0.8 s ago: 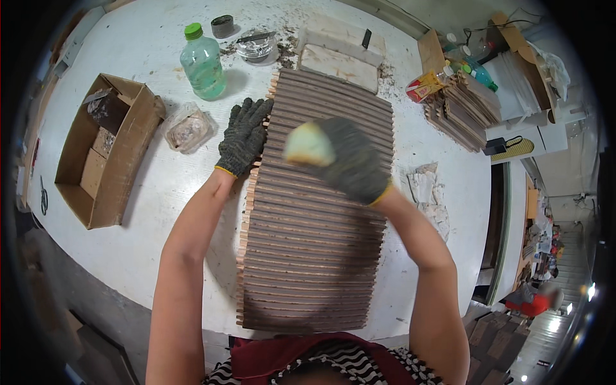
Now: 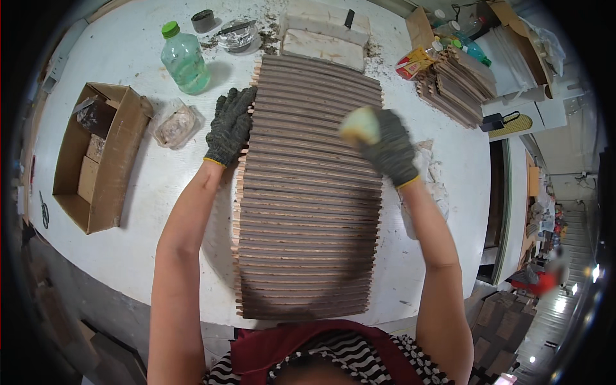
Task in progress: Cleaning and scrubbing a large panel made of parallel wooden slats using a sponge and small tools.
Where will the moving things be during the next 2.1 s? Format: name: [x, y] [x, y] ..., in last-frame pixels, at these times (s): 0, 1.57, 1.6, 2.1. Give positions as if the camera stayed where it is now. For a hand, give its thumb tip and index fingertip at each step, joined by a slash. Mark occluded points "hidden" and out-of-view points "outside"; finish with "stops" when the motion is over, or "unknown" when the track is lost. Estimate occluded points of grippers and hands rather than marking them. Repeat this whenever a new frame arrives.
pale yellow-green sponge: [360, 127] [253, 275] [253, 253] [257, 309]
left hand: [249, 115]/[253, 91] [206, 247]/[197, 223] [206, 253]/[197, 230] [266, 313]/[234, 277]
right hand: [353, 140]/[365, 115] [257, 276]/[247, 260] [261, 252]/[255, 234] [268, 302]/[249, 287]

